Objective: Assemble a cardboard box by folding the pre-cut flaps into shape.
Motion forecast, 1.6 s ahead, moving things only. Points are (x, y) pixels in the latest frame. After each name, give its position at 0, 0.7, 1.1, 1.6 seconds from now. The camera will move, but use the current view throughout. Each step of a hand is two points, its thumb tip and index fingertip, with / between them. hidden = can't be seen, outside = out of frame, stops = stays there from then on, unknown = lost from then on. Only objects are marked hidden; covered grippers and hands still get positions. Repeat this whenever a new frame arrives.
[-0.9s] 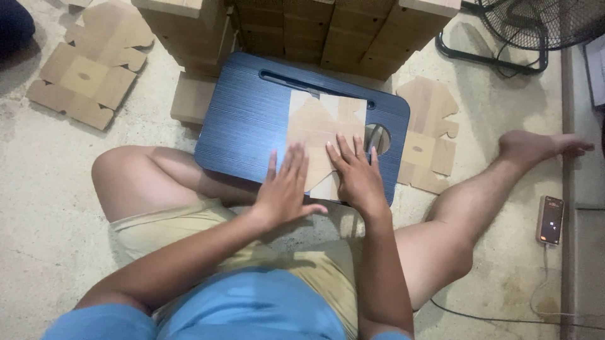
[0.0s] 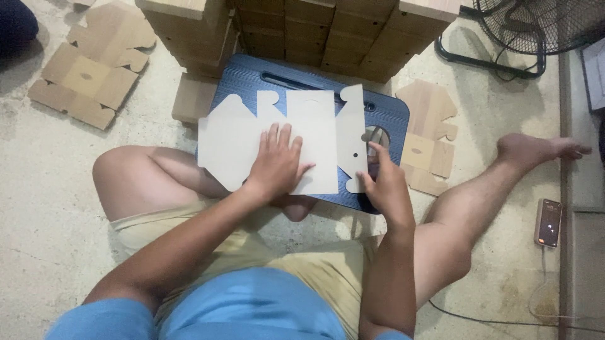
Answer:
left hand: (313, 165)/(302, 139) (333, 166)/(343, 146) (338, 167)/(341, 144) (339, 176)/(343, 160)
right hand: (361, 174)/(369, 144) (354, 173)/(358, 167) (344, 172)/(361, 135) (345, 168)/(358, 142)

